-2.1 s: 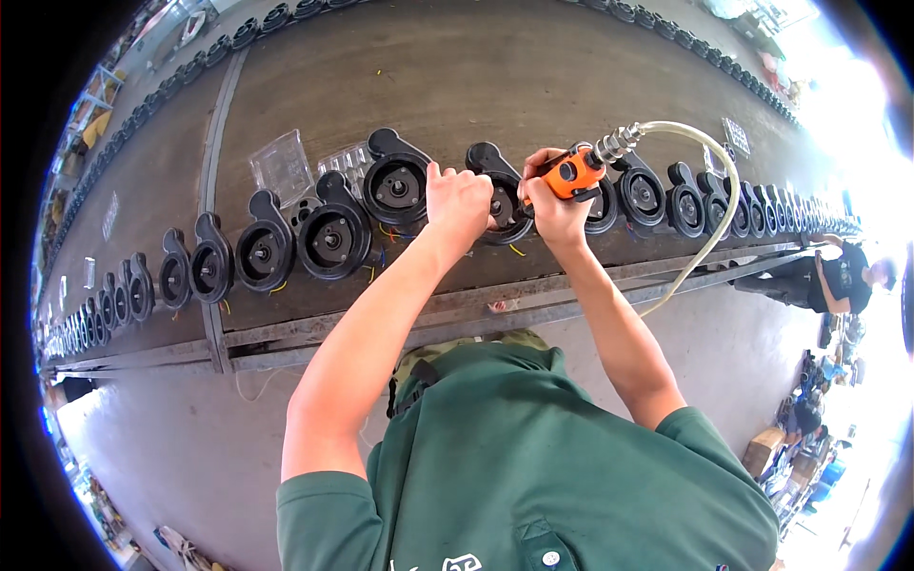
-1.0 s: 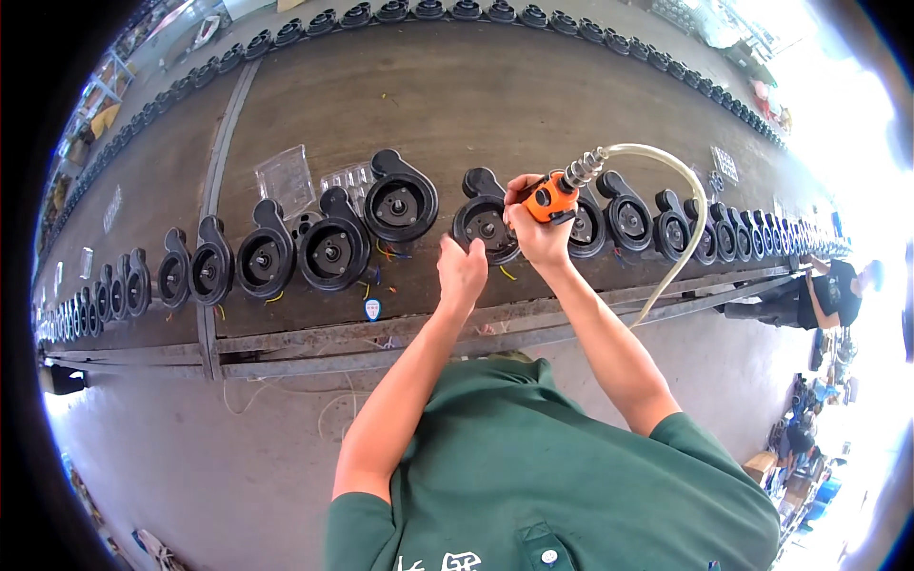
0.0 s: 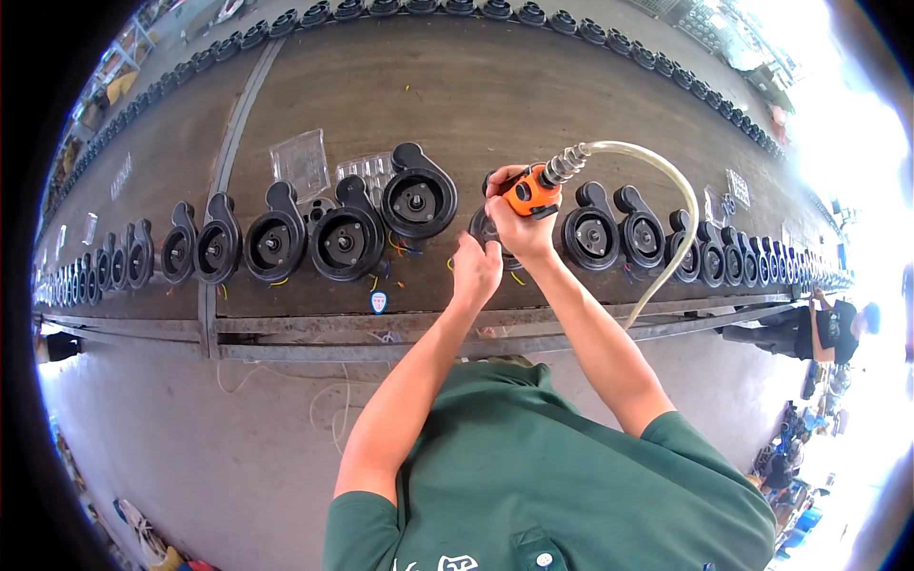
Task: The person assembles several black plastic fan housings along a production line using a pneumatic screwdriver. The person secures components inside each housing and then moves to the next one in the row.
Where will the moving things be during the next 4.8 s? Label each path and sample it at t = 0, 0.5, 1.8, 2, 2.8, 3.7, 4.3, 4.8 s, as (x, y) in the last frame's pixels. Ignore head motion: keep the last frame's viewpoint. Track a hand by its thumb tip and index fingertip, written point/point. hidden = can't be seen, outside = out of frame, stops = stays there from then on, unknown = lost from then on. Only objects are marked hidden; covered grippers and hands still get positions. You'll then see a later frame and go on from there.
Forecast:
orange pneumatic screwdriver: (536, 190) (528, 186) (572, 176) (565, 176) (587, 218) (649, 290) (708, 272) (701, 245)
left hand: (492, 243)/(477, 242) (494, 240)/(476, 240) (489, 241)/(465, 234) (489, 240)/(466, 233) (489, 240)/(467, 230) (492, 251)/(473, 238) (567, 242)/(570, 220) (571, 254)/(575, 218)
right hand: (495, 197)/(495, 184) (488, 197)/(488, 183) (535, 178)/(534, 170) (528, 181)/(527, 171) (542, 215)/(546, 196) (607, 256)/(629, 235) (684, 257)/(692, 242) (674, 232)/(682, 217)

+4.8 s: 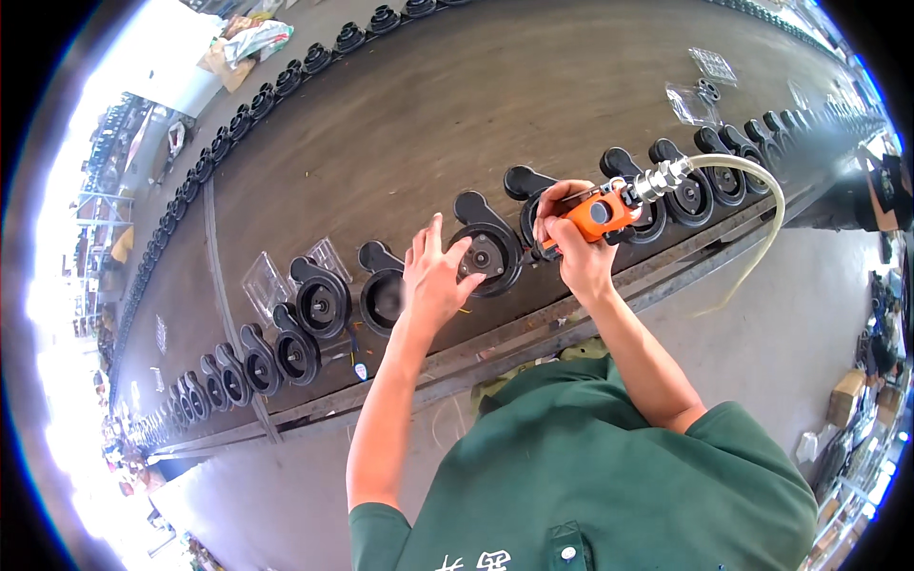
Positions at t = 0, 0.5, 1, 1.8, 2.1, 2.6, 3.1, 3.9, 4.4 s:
orange pneumatic screwdriver: (601, 216) (547, 214) (545, 186) (497, 190) (496, 180) (499, 188) (539, 213) (525, 234) (490, 198)
left hand: (478, 278)/(466, 239) (486, 279)/(478, 244) (487, 275)/(477, 247) (488, 274)/(475, 250) (490, 273)/(476, 250) (485, 269)/(473, 252) (486, 268)/(477, 248) (489, 267)/(483, 239) (487, 264)/(474, 260)
right hand: (549, 220)/(552, 195) (500, 222)/(503, 201) (495, 195)/(498, 178) (463, 207)/(460, 199) (462, 203)/(461, 197) (464, 208)/(459, 195) (495, 232)/(493, 219) (487, 254)/(482, 235) (454, 221)/(447, 201)

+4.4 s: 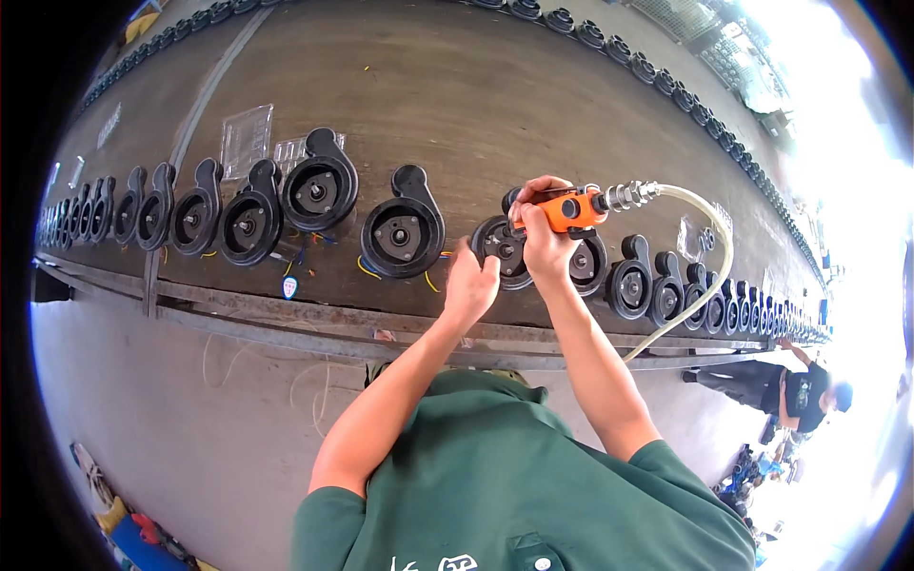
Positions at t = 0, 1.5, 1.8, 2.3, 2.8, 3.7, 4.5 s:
orange pneumatic screwdriver: (571, 210) (544, 204) (543, 204) (597, 252) (584, 272) (609, 211) (586, 203)
right hand: (526, 205)/(534, 185) (498, 208)/(506, 193) (499, 206)/(504, 192) (551, 241)/(561, 222) (539, 259)/(549, 241) (568, 203)/(574, 190) (544, 202)/(549, 186)

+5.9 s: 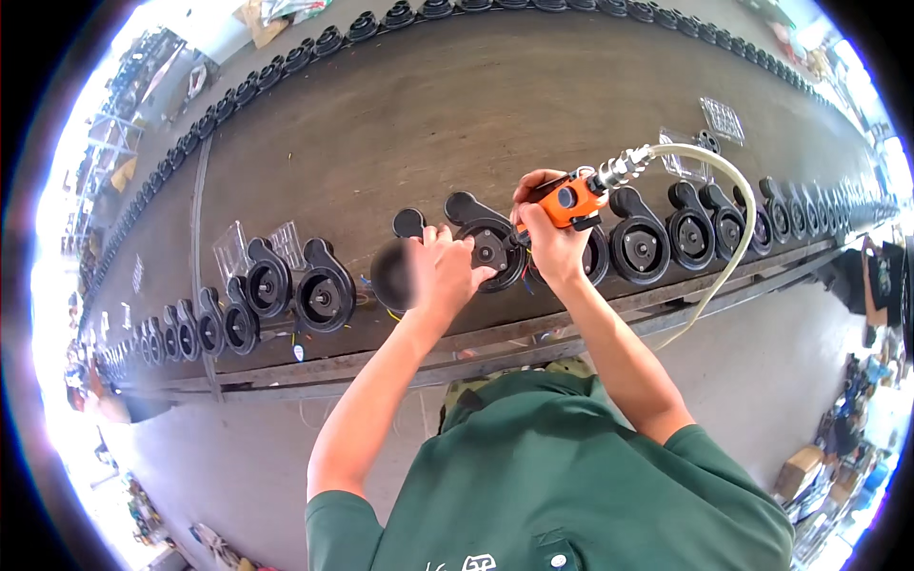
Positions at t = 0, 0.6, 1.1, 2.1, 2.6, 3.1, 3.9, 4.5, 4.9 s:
orange pneumatic screwdriver: (573, 200) (544, 179) (528, 178) (496, 174) (511, 170) (564, 200) (561, 204) (559, 206) (540, 229)
right hand: (522, 206)/(527, 184) (498, 191)/(501, 173) (485, 190)/(484, 173) (463, 196)/(461, 184) (475, 189)/(474, 178) (517, 214)/(517, 195) (517, 218)/(517, 200) (514, 220)/(515, 200) (497, 242)/(498, 227)

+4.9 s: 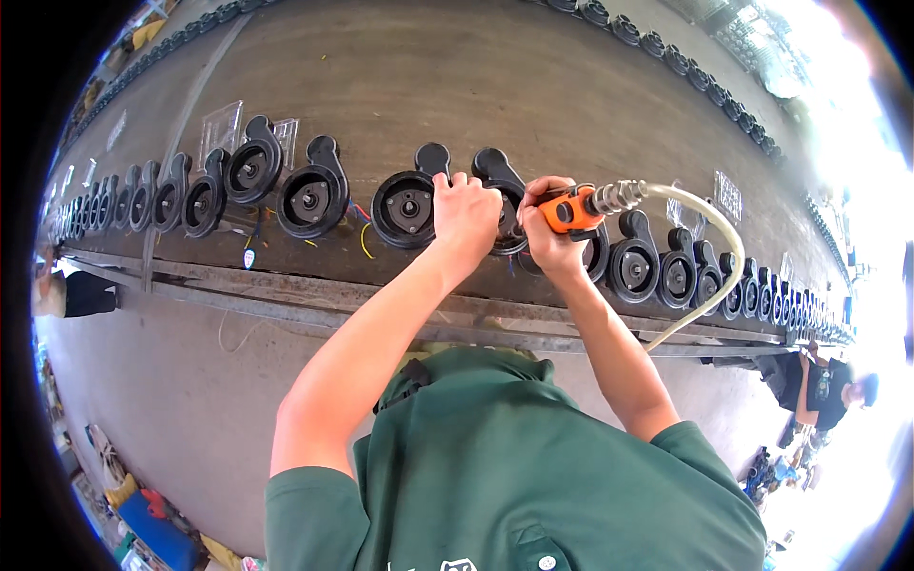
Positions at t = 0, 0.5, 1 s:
left hand: (485, 223)/(481, 210) (494, 253)/(472, 215) (493, 232)/(481, 218)
right hand: (525, 206)/(532, 192) (534, 192)/(539, 176) (535, 197)/(542, 176)

